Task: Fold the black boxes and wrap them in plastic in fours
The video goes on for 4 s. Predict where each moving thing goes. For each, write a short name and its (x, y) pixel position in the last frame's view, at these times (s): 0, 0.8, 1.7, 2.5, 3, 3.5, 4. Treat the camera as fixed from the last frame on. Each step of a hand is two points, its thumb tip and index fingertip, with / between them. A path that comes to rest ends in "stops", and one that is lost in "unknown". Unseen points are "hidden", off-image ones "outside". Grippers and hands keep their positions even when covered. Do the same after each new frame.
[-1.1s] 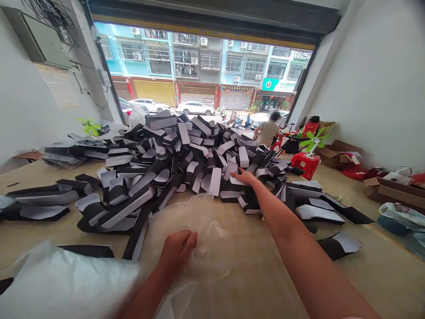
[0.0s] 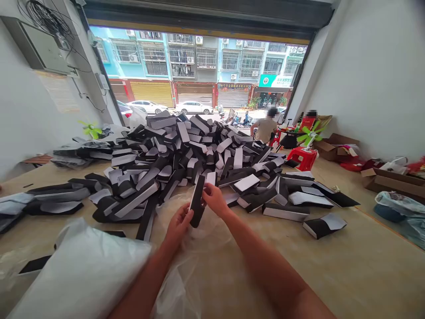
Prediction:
black and white folded box piece: (197, 200) hidden (193, 199) (187, 199) (183, 200) (184, 197) (189, 198)
black and white folded box piece: (211, 179) (210, 185) (206, 183) (210, 196) (215, 179) (197, 198) (197, 199)
right hand: (200, 187)/(199, 188) (207, 198)/(204, 195) (209, 199)/(213, 196) (229, 200)/(225, 186) (218, 199)/(223, 185) (208, 206)/(203, 194) (204, 209)/(201, 196)

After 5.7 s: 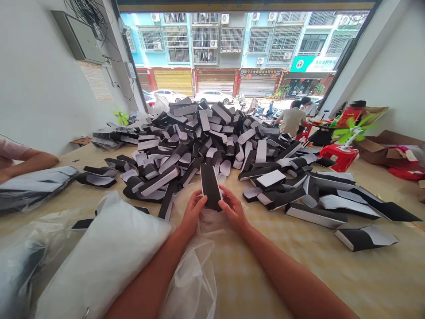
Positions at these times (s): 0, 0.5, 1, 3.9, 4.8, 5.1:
black and white folded box piece: (210, 187) (214, 194) (213, 202) (194, 192) (191, 194) (191, 194)
black and white folded box piece: (215, 186) (220, 196) (218, 206) (194, 192) (191, 194) (191, 194)
clear plastic bag: (212, 222) (212, 222) (212, 222) (227, 206) (223, 210) (230, 214)
left hand: (206, 196)/(205, 192) (207, 195)/(211, 194) (208, 197)/(210, 202) (222, 213)/(226, 198) (220, 209)/(220, 205) (223, 211)/(215, 207)
right hand: (220, 201)/(217, 187) (235, 193)/(229, 191) (232, 193)/(223, 189) unknown

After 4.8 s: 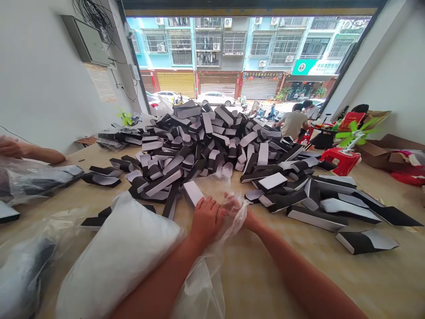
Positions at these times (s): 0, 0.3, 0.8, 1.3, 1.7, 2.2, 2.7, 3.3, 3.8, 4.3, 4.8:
clear plastic bag: (227, 211) (234, 215) (240, 210) (232, 207) (237, 221) stops
black and white folded box piece: (273, 182) (273, 182) (273, 182) (273, 182) (271, 179) (279, 179) (243, 183) (227, 189) (226, 192) (229, 196) (224, 197)
black and white folded box piece: hidden hidden hidden hidden hidden hidden hidden (273, 180) (270, 181) (265, 164) (266, 171)
left hand: (223, 210)/(222, 206) (225, 212)/(218, 208) (232, 222)/(228, 208) (239, 251)/(242, 238) (235, 228)/(239, 222) (235, 230)/(239, 223) (229, 217)/(217, 192) (222, 206)/(214, 194) (223, 208)/(213, 195) (222, 208)/(211, 195) (223, 208)/(210, 198)
right hand: (225, 210)/(220, 207) (243, 208)/(245, 202) (265, 190)/(261, 190) (228, 195)/(221, 191) (264, 176)/(265, 174) (273, 191)/(255, 181) (256, 178)/(252, 160) (250, 178)/(247, 171) (248, 180)/(241, 178) (287, 156)/(290, 154) (291, 158)/(291, 158)

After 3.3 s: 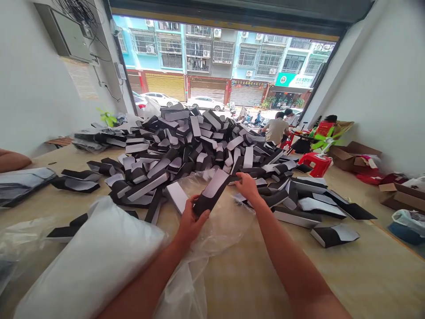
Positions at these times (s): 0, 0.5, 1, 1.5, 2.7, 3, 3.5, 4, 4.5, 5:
black and white folded box piece: (212, 192) (212, 195) (214, 199) (209, 200) (204, 200) (203, 203) (206, 199) (207, 193) stops
black and white folded box piece: (258, 183) (255, 184) (250, 167) (250, 174) (225, 189) (220, 193) (217, 192) (217, 189) (213, 189) (213, 188)
right hand: (237, 181)/(233, 174) (234, 182)/(227, 181) (268, 160)/(271, 158) (271, 161)/(272, 161) unknown

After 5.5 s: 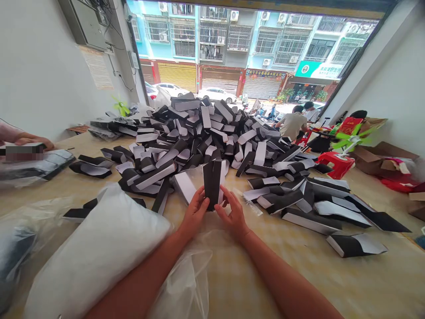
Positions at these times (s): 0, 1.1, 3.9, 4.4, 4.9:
clear plastic bag: (214, 223) (214, 223) (226, 205) (226, 212) (230, 210)
black and white folded box piece: (211, 184) (210, 185) (197, 185) stops
black and white folded box piece: (218, 182) (219, 183) (199, 185) stops
left hand: (209, 198)/(208, 186) (210, 200)/(210, 187) (227, 242)/(230, 248) (215, 235)/(228, 235) (233, 231)/(235, 212)
right hand: (217, 205)/(220, 186) (216, 208)/(220, 186) (205, 201)/(198, 194) unknown

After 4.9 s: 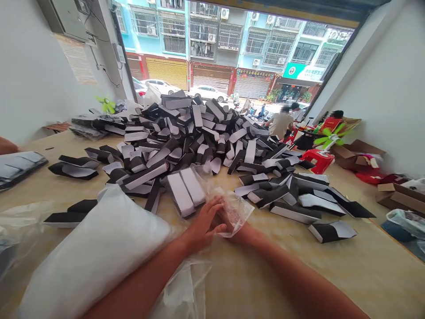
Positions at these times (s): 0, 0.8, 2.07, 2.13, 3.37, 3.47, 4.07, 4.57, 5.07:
black and white folded box piece: hidden hidden hidden (239, 154) (215, 185) (214, 186) (204, 185) (203, 182) (205, 186)
black and white folded box piece: hidden hidden hidden hidden hidden hidden (218, 156) (224, 158) (241, 166)
left hand: (226, 226)/(227, 208) (223, 224)/(226, 214) (222, 224)/(223, 211) (222, 225)/(224, 211) (187, 191)/(212, 196) (185, 190)/(212, 196) (197, 201)/(205, 191) (199, 202)/(203, 189) (205, 203)/(204, 190)
right hand: (215, 226)/(210, 212) (244, 176)/(244, 171) unknown

